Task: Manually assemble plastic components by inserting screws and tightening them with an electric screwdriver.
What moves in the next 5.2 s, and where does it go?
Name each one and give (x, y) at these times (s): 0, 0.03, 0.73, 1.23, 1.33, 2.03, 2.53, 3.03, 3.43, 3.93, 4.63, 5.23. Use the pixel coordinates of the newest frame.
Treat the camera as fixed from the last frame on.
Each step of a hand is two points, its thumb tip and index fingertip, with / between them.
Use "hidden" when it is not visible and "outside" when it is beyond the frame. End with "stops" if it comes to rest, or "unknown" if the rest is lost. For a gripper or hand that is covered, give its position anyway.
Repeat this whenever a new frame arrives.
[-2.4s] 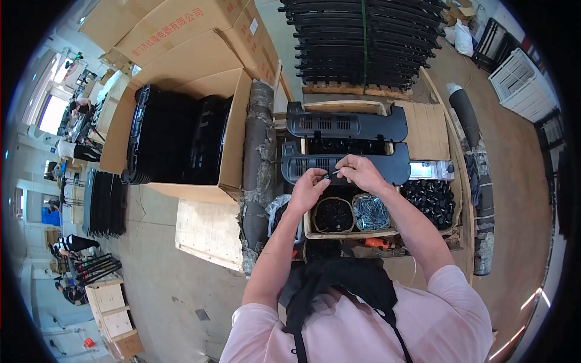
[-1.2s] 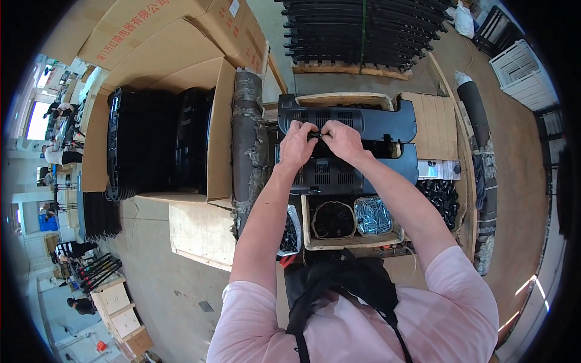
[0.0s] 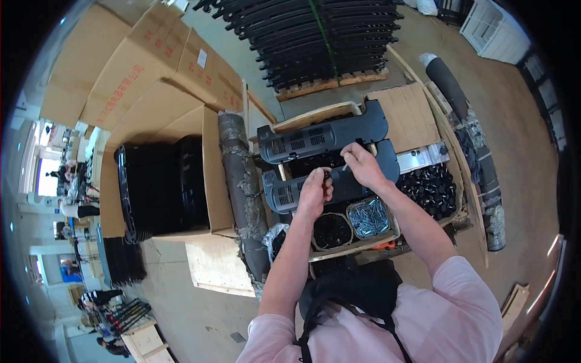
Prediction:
orange power screwdriver: (385, 245) (385, 245) (385, 245) (385, 245) (385, 245) (385, 245) (385, 245) (385, 245) (385, 245) (380, 240) (404, 269) (394, 290)
small black plastic roller: (327, 175) (329, 173) (355, 167) (358, 147) (357, 144) hidden hidden hidden hidden hidden hidden hidden
small silver metal pin: (345, 167) (341, 166) (359, 167) hidden hidden hidden hidden hidden hidden hidden hidden hidden
left hand: (318, 168)/(329, 172) (321, 168)/(332, 171) (358, 170)/(356, 163) (358, 156)/(356, 144) (355, 152)/(354, 140) (350, 151)/(347, 137) (330, 228)/(333, 218) (340, 232)/(336, 220) (340, 228)/(336, 217) (334, 215)/(335, 217) (337, 212)/(345, 212) (329, 212)/(335, 210)
right hand: (347, 155)/(346, 152) (347, 156)/(345, 153) (364, 167)/(363, 165) (367, 149)/(367, 147) (366, 145)/(367, 143) (368, 142)/(369, 139) (401, 222)/(400, 219) (387, 267)/(390, 264) (384, 239)/(380, 238) (378, 227)/(377, 229) (403, 251)/(399, 244) (381, 252)/(390, 229)

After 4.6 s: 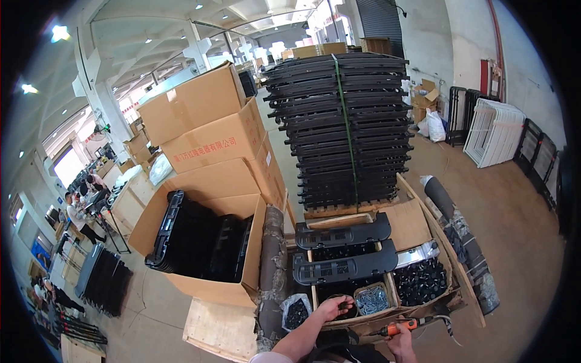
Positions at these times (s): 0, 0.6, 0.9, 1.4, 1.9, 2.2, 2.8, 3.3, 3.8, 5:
orange power screwdriver: (402, 327) (395, 294) (389, 287) (394, 279) (401, 276) (406, 276) (402, 273) (402, 256) (398, 256) (390, 252)
handful of small black screws: (344, 305) (339, 303) (343, 307) (352, 304) (356, 296) (364, 297) (369, 301) hidden hidden hidden
left hand: (345, 297)/(351, 298) (339, 294)/(344, 294) (339, 296)/(345, 295) (346, 293)/(353, 293) (349, 287)/(355, 286) (358, 285)/(363, 283) (361, 289)/(371, 289) (369, 276)/(372, 282) stops
right hand: (401, 325)/(397, 321) (383, 298)/(389, 281) (378, 293)/(383, 276) (381, 289)/(383, 272) (387, 286)/(389, 269) (394, 285)/(397, 269) (395, 285)/(399, 269) (396, 264)/(399, 252) (392, 266)/(396, 253) (387, 263)/(387, 250)

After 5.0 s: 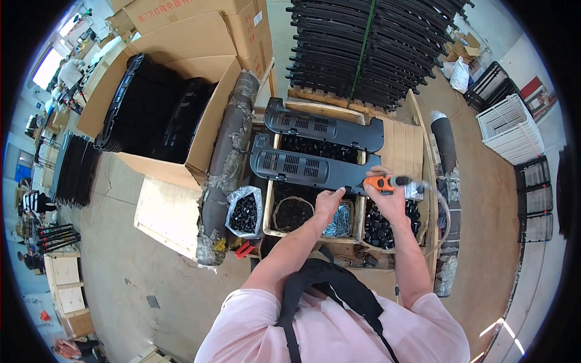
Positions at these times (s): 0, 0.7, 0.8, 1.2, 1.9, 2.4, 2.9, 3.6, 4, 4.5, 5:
orange power screwdriver: (379, 183) (384, 203) (381, 203) (380, 205) (378, 205) (378, 190) (367, 182) (367, 177) (366, 192) (354, 193) (349, 195)
handful of small black screws: hidden (329, 212) (328, 213) (327, 212) (334, 213) hidden hidden hidden (313, 213) (305, 214) (305, 213)
left hand: (344, 188)/(340, 199) (331, 200)/(336, 200) (331, 201)/(336, 201) (327, 198)/(333, 200) (332, 196)/(341, 199) (324, 186)/(328, 196) (325, 182)/(328, 193) (326, 181)/(328, 192) (313, 201)/(321, 200) (305, 203)/(312, 200) (301, 199)/(309, 199)
right hand: (367, 188)/(373, 171) (372, 204)/(380, 188) (369, 205)/(378, 189) (369, 206)/(377, 190) (367, 206)/(375, 189) (366, 191)/(375, 176) (353, 186)/(358, 173) (354, 184)/(357, 164) (355, 195)/(360, 177) (341, 197)/(348, 179) (337, 199)/(343, 180)

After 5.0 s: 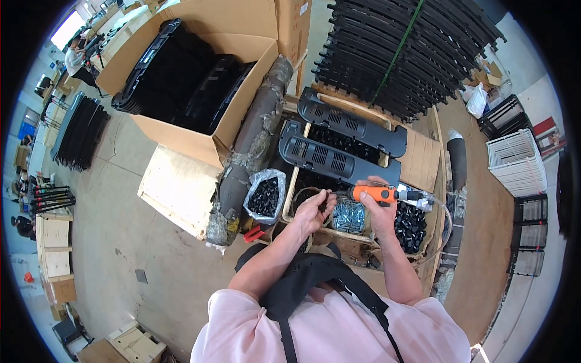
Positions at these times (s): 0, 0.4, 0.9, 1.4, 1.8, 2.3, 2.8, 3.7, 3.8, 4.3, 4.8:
orange power screwdriver: (375, 193) (368, 193) (362, 182) (348, 168) (338, 166) (333, 165) (354, 175) (358, 180) (357, 180) (340, 158) (330, 157)
handful of small black screws: (323, 205) (320, 205) (318, 202) hidden hidden hidden (314, 199) (314, 197) (315, 197) hidden hidden
left hand: (322, 191)/(329, 193) (319, 190)/(326, 191) (311, 184)/(326, 189) (309, 164)/(322, 178) (309, 165)/(322, 178) (310, 164)/(321, 177) (313, 187)/(320, 187) (313, 182)/(317, 184) (312, 181)/(317, 182) (312, 172)/(322, 180) (318, 167)/(324, 177)
right hand: (363, 195)/(370, 178) (357, 196)/(364, 179) (350, 182)/(358, 167) (333, 170)/(342, 154) (324, 171)/(327, 157) (321, 171)/(321, 151) (342, 178)/(348, 161) (346, 183)/(352, 165) (345, 182)/(351, 164) (327, 163)/(333, 145) (317, 162)/(322, 145)

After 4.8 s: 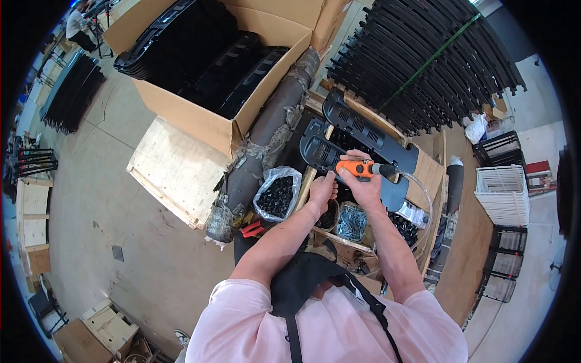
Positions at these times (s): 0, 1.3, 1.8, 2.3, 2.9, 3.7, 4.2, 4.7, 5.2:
black vented plastic panel: (351, 166) (352, 174) (352, 174) (352, 174) (352, 174) (345, 195) stops
black vented plastic panel: (369, 133) (369, 133) (369, 133) (369, 133) (369, 133) (369, 133) (369, 139) (363, 148) (365, 148)
orange power screwdriver: (357, 168) (400, 212) (403, 223) (405, 222) (418, 217) (428, 201) (433, 191) (425, 190) (420, 187)
handful of small black screws: hidden (334, 211) (340, 210) (350, 207) (369, 201) hidden hidden hidden hidden
left hand: (332, 171)/(336, 182) (339, 198)/(343, 200) (348, 197)/(351, 198) (355, 190)/(358, 194) (372, 182)/(376, 188) (360, 195)/(349, 185) (360, 143)/(356, 152) (372, 170)/(364, 175) (379, 173)/(373, 179)
right hand: (343, 171)/(350, 153) (392, 210)/(401, 196) (396, 221)/(403, 207) (399, 220)/(406, 207) (412, 212)/(421, 203) unknown

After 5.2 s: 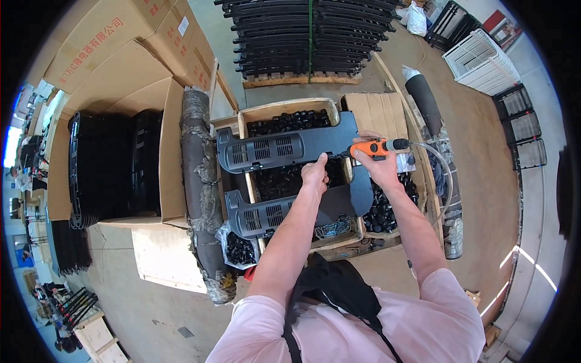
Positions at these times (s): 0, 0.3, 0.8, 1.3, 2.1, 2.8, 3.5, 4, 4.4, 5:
orange power screwdriver: (370, 148) (355, 149) (363, 152) (370, 143) (377, 156) (374, 162) (376, 159) (364, 149) (350, 147) (358, 144)
left hand: (326, 153)/(324, 164) (323, 153)/(321, 164) (328, 152)/(326, 165) (323, 160)/(325, 167) (324, 164)/(329, 167) (321, 159)/(327, 163) (324, 161)/(333, 162) (308, 157)/(317, 164) (307, 156)/(317, 164) (308, 162)/(315, 167)
right hand: (356, 153)/(362, 136) (344, 156)/(345, 144) (350, 159)/(351, 140) (359, 150)/(363, 131) (367, 159)/(371, 140) (360, 166)/(366, 145) (363, 161)/(369, 142) (350, 154)/(355, 137) (336, 156)/(339, 144) (344, 152)/(347, 130)

